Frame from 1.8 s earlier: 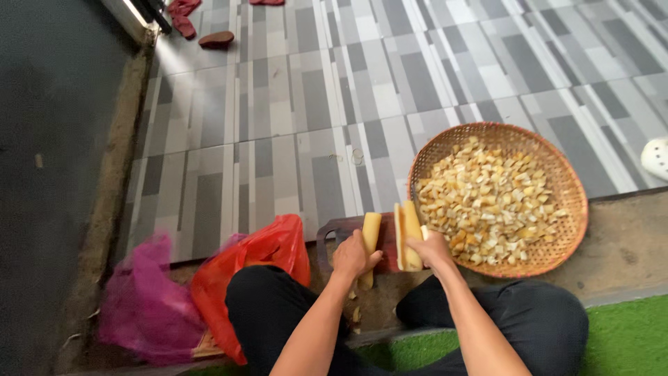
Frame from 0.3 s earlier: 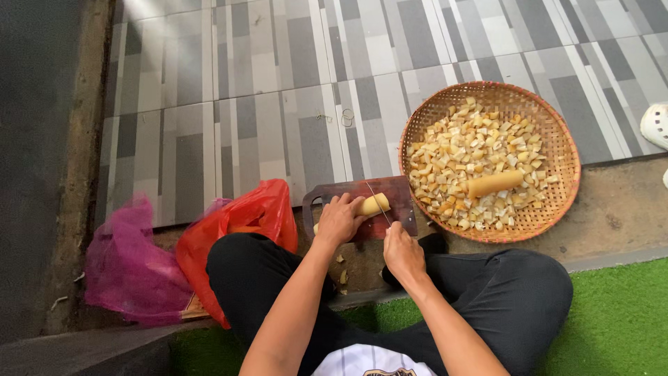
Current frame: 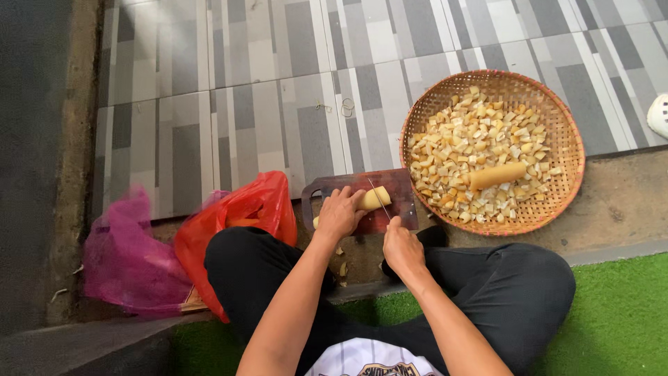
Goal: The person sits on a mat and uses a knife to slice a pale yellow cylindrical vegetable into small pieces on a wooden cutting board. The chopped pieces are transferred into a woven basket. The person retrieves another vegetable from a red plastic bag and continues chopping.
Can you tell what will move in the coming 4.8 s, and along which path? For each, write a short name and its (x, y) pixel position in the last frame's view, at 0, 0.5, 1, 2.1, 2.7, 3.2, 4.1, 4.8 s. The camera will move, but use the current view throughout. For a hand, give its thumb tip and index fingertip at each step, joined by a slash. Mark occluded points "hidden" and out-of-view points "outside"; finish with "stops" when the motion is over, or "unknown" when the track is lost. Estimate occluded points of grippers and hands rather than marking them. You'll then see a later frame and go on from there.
left hand: (364, 213)/(364, 191) (357, 212)/(378, 188) (360, 214)/(384, 195) (367, 214)/(363, 193) (367, 216)/(362, 195) (366, 215)/(362, 187) (360, 219)/(373, 185) (368, 216)/(364, 192)
right hand: (387, 227)/(395, 231) (391, 235)/(395, 234) (391, 240)/(396, 236) (384, 225)/(392, 228) (380, 224)/(387, 229) (382, 231)/(387, 231) (388, 225)/(395, 226) (380, 223)/(389, 227)

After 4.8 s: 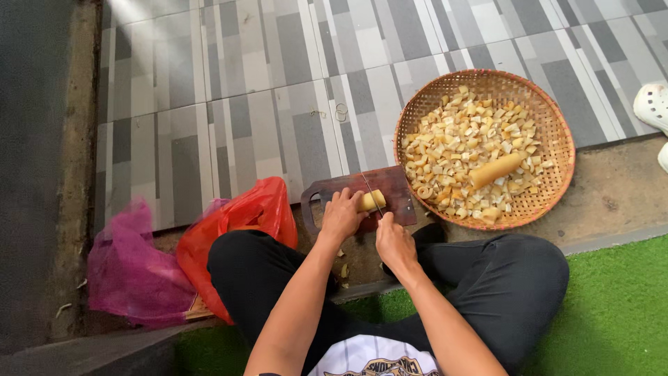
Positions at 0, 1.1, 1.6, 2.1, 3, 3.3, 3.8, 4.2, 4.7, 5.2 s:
knife with white handle: (375, 201) (375, 209) (384, 211) (369, 200) (368, 207) (370, 213) (372, 212) (414, 198) (365, 199) (365, 200)
left hand: (366, 216)/(361, 192) (366, 212)/(376, 185) (364, 216)/(376, 184) (359, 216)/(354, 193) (359, 214)/(356, 188) (356, 214)/(367, 184) (358, 214)/(369, 185) (355, 221)/(349, 192) (362, 215)/(354, 195) (362, 216)/(354, 195)
right hand: (378, 222)/(386, 225) (384, 235)/(388, 232) (389, 229)/(397, 228) (375, 223)/(384, 226) (375, 230)/(381, 231) (378, 234)/(381, 232) (379, 236)/(383, 233) (414, 212)/(421, 213) (370, 222)/(379, 223) (372, 223)/(380, 225)

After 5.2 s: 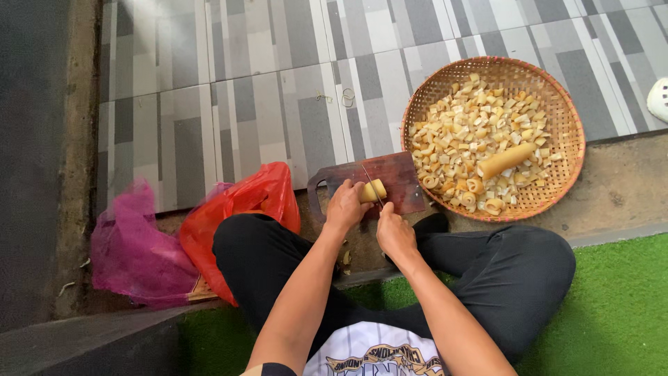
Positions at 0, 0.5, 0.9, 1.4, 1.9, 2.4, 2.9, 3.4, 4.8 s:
knife with white handle: (375, 190) (376, 200) (381, 202) (372, 189) (371, 190) (373, 186) (380, 184) (395, 205) (386, 197)
left hand: (371, 206)/(363, 184) (368, 202)/(381, 175) (364, 207)/(370, 170) (361, 205)/(351, 189) (361, 199)/(352, 181) (364, 189)/(358, 180) (358, 188)/(362, 180) (358, 204)/(366, 179) (358, 216)/(371, 172)
right hand: (381, 213)/(389, 216) (386, 222)/(388, 219) (387, 224)/(394, 221) (377, 212)/(386, 214) (376, 209)/(384, 211) (378, 208)/(387, 209) (382, 208)/(390, 209) (411, 221)/(422, 223) (399, 210)/(411, 213)

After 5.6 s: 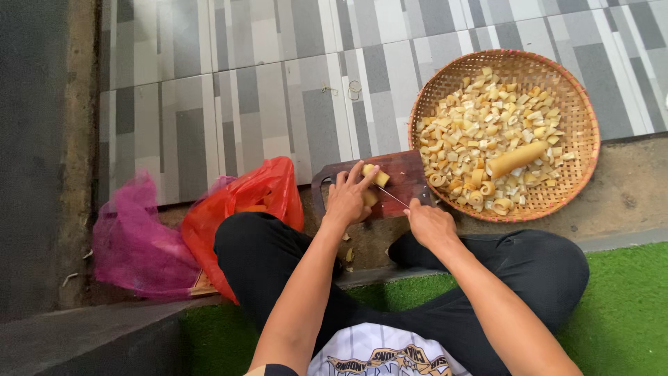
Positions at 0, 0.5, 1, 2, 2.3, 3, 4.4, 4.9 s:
knife with white handle: (394, 197) (402, 194) (389, 193) (391, 193) (392, 189) (384, 198) (384, 207) (391, 206)
pale yellow cylindrical vegetable: (374, 182) (379, 177) (379, 178) (373, 181) (376, 181) (375, 185) (374, 197) (376, 198)
left hand: (362, 210)/(378, 167) (373, 186)/(374, 168) (376, 190)/(373, 173) (374, 191)/(371, 165) (374, 191)/(375, 169) (373, 194)/(359, 161) (368, 196)/(361, 194) (370, 195)/(363, 192)
right hand: (406, 210)/(418, 214) (411, 219)/(420, 224) (396, 216)/(405, 222) (398, 214)/(406, 218) (405, 205)/(411, 207) (394, 215)/(399, 217) (394, 226)/(401, 227) (403, 222)/(413, 226)

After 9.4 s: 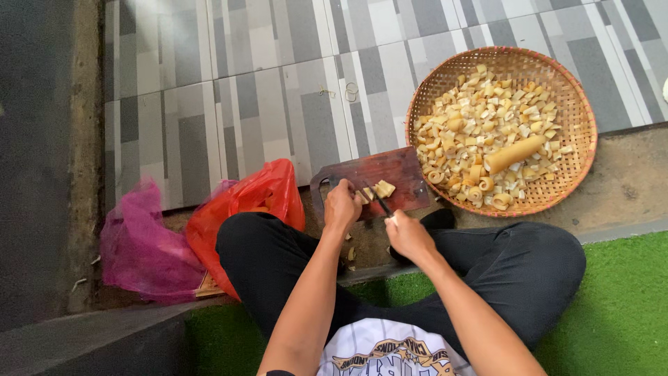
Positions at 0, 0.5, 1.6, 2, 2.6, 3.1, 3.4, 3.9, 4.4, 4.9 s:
knife with white handle: (381, 204) (367, 174) (516, 89) (496, 117) (489, 148) (423, 146) (405, 178) (383, 196) stops
ring-shaped vegetable slice: hidden hidden hidden hidden (449, 157) (383, 188) (377, 188) (371, 188) (374, 188) (377, 190)
left hand: (357, 195)/(351, 188) (370, 203)/(369, 188) (412, 194)/(418, 185) (449, 160)/(446, 147) (448, 160)/(447, 155) (391, 199)/(387, 180) (374, 203)/(381, 179) (372, 199)/(371, 184) stops
right hand: (388, 220)/(396, 225) (377, 197)/(378, 193) (512, 122)/(506, 111) (500, 144)/(494, 137) (494, 162)/(490, 160) (437, 162)/(431, 158) (422, 208)/(414, 177) (408, 231)/(392, 197) (402, 231)/(389, 198) (399, 230)/(387, 198)

